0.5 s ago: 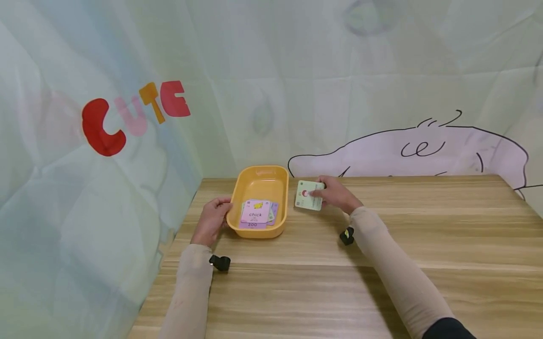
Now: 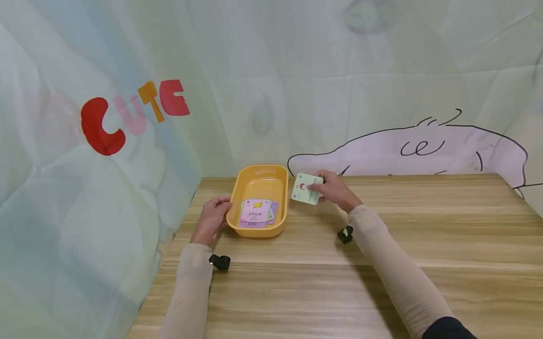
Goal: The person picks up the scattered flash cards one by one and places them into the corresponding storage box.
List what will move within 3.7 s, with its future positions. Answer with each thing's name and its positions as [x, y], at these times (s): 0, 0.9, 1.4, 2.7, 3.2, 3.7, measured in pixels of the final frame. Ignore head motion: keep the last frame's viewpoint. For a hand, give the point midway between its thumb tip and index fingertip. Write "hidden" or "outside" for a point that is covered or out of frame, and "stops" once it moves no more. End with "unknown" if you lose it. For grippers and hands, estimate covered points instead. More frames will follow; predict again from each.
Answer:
light green flash card: [306, 188] [300, 184] [289, 185] [267, 194] [263, 203] [255, 208]
right hand: [298, 185] [291, 180] [280, 181] [260, 192] stops

